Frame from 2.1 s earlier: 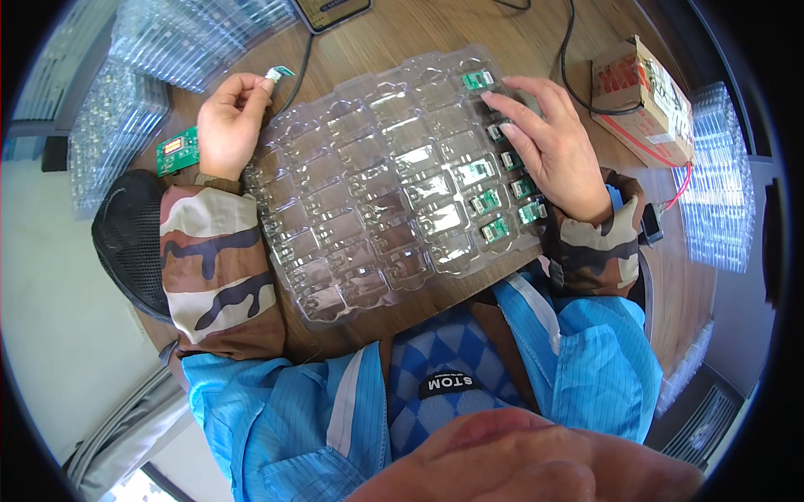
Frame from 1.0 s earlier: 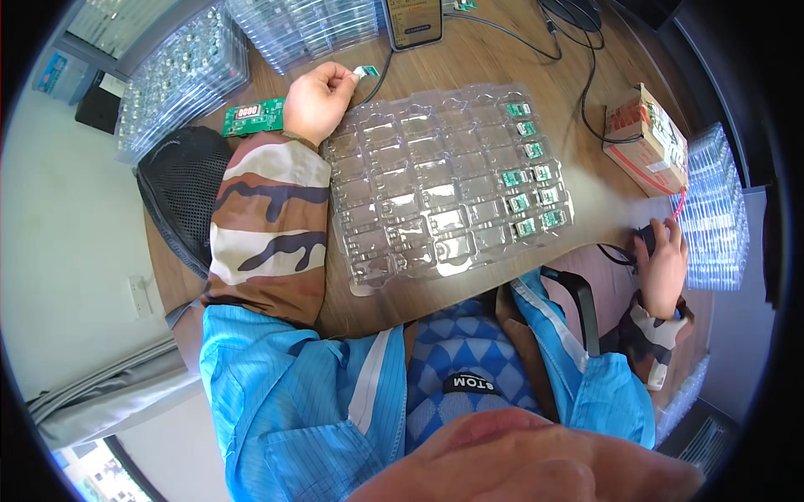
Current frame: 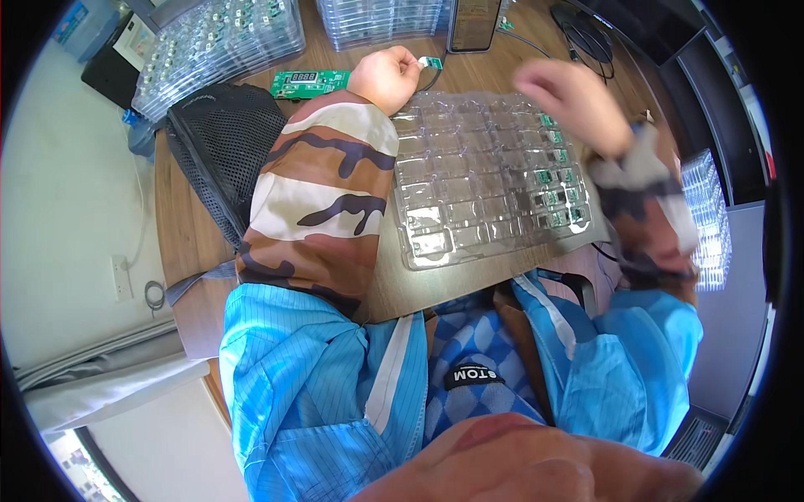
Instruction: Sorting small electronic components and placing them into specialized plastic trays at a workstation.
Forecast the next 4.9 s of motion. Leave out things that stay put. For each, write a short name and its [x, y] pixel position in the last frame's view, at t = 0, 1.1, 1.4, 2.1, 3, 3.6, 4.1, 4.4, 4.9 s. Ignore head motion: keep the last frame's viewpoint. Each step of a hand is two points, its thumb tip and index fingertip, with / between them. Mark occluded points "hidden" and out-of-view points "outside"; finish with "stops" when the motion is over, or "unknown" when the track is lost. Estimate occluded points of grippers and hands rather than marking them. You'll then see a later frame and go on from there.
small green circuit board: [433, 63] hidden hidden hidden hidden hidden hidden hidden [552, 92]
small green circuit board: [544, 177] [544, 177] [544, 177] [533, 178] [431, 54] [429, 58] [425, 60] [431, 58] [411, 61]
white test connector plug: [423, 61] [401, 62] [395, 62] [391, 62] [419, 62] [421, 62] [418, 63] [422, 62] [398, 63]
left hand: [419, 64]/[411, 67] [404, 60]/[390, 59] [399, 64]/[390, 64] [388, 65]/[380, 66] [417, 64]/[406, 68] [418, 65]/[407, 67] [417, 64]/[407, 66] [419, 64]/[409, 65] [397, 66]/[388, 69]
right hand: [528, 92]/[527, 85] [509, 64]/[519, 65] [552, 90]/[557, 85] [539, 177]/[542, 171] [433, 54]/[428, 52] [433, 59]/[429, 57] [429, 62]/[427, 58] [435, 61]/[434, 56] [635, 240]/[641, 225]

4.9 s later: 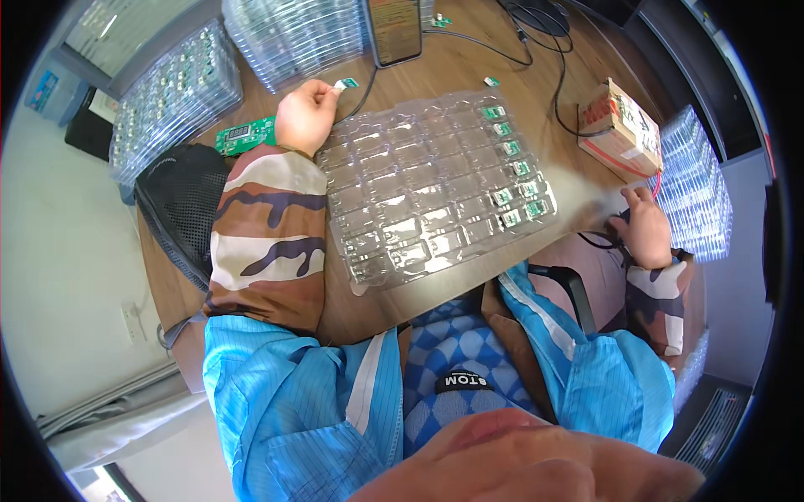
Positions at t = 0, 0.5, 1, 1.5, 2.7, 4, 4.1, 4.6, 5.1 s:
small green circuit board: [491, 82] [491, 82] [491, 82] [491, 82] [491, 82] [491, 82] [491, 82] [480, 85] [617, 119]
small green circuit board: [349, 83] [339, 88] [340, 87] [341, 89] [337, 91] [349, 94] [348, 95] [346, 92] [333, 96]
white test connector plug: [339, 87] [329, 91] [330, 90] [331, 93] [328, 95] [339, 97] [338, 98] [336, 95] [325, 99]
left hand: [338, 91]/[332, 94] [326, 96]/[322, 98] [327, 96]/[323, 99] [329, 97]/[325, 100] [328, 97]/[322, 101] [337, 101]/[331, 105] [336, 102]/[330, 107] [333, 99]/[327, 102] [322, 102]/[317, 106]
right hand: [619, 215]/[623, 198] [618, 227]/[620, 213] [612, 219]/[613, 208] [611, 223]/[611, 209] [599, 182]/[608, 166] [446, 41]/[458, 19] [466, 49]/[477, 27] [479, 81]/[492, 77] [480, 89]/[486, 81]

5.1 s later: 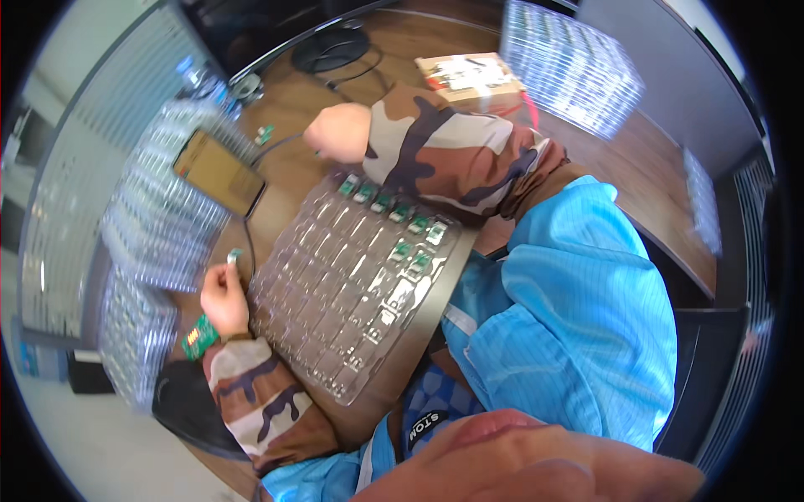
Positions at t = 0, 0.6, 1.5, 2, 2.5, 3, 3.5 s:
small green circuit board: [447, 79] [585, 24] [595, 40] [598, 46] hidden hidden hidden
small green circuit board: [235, 254] [222, 263] [220, 268] [221, 269] [225, 274] [243, 244] [243, 252]
white test connector plug: [231, 260] [218, 269] [217, 273] [218, 274] [223, 280] [238, 251] [238, 259]
left hand: [231, 264]/[231, 269] [217, 273]/[221, 280] [215, 277]/[218, 283] [217, 276]/[220, 284] [223, 284]/[224, 288] [238, 256]/[238, 261] [238, 264]/[237, 269]
right hand: [329, 159]/[329, 147] [584, 32]/[582, 26] [596, 47]/[596, 43] [597, 47]/[597, 44] [580, 11]/[580, 6] [372, 173]/[360, 168] [353, 169]/[336, 161]

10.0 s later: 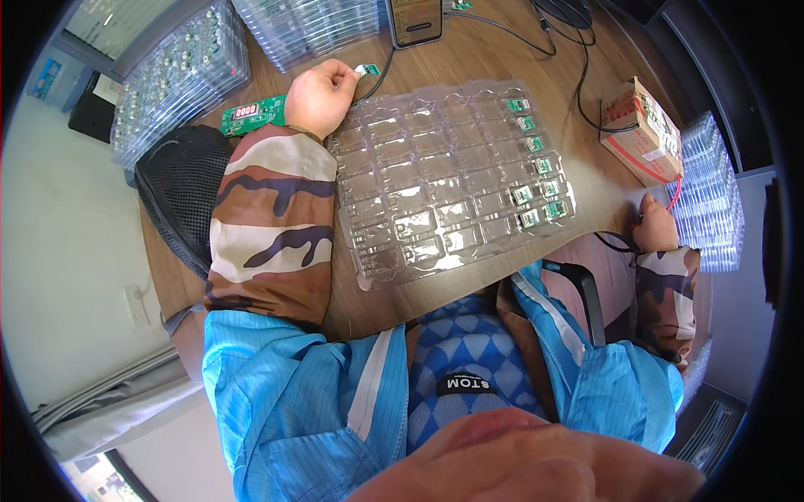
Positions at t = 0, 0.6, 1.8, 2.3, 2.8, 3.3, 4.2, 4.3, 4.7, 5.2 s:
small green circuit board: [371, 69] [371, 71] hidden [489, 78] [515, 126] [538, 182] hidden hidden hidden hidden
small green circuit board: [523, 195] [523, 195] [523, 195] [523, 195] [515, 193] [507, 192] [378, 62] stops
white test connector plug: [361, 70] [361, 72] [361, 68] [342, 74] [340, 72] [342, 71] [370, 66] stops
left hand: [357, 75]/[350, 79] [356, 76]/[349, 79] [362, 68]/[352, 71] [345, 74]/[339, 78] [337, 73]/[331, 77] [336, 74]/[329, 77] [366, 70]/[357, 73] stops
right hand: [643, 225]/[645, 210] [645, 226]/[646, 211] [412, 44]/[423, 43] [515, 93]/[514, 87] [525, 202]/[517, 184] [525, 191]/[520, 176] [385, 63]/[385, 59] stops

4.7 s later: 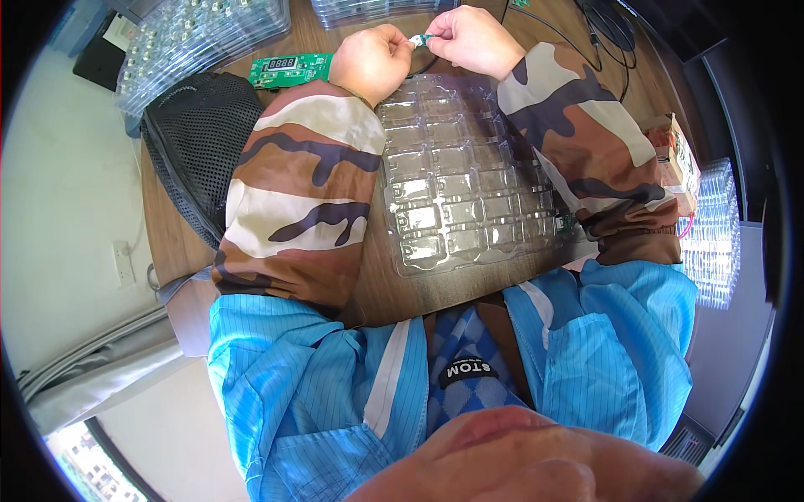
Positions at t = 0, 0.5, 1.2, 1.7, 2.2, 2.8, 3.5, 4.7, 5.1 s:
small green circuit board: [423, 39] [421, 41] [408, 43] [399, 49] [398, 51] [399, 52] [403, 53] [414, 51] [417, 50]
white test connector plug: [415, 41] [413, 43] [398, 44] [390, 49] [388, 51] [390, 52] [394, 52] [403, 50] [405, 50]
left hand: [410, 44]/[398, 45] [409, 44]/[397, 44] [400, 46]/[389, 47] [387, 51]/[379, 53] [385, 54]/[378, 56] [386, 54]/[379, 55] [388, 54]/[380, 56] [399, 53]/[388, 54] [402, 53]/[391, 53]
right hand: [430, 42]/[429, 37] [430, 46]/[430, 40] [647, 242]/[653, 228] [635, 247]/[638, 237] [634, 246]/[637, 235] [635, 249]/[637, 238] [645, 240]/[653, 224] [638, 255]/[645, 237] [639, 248]/[641, 236]

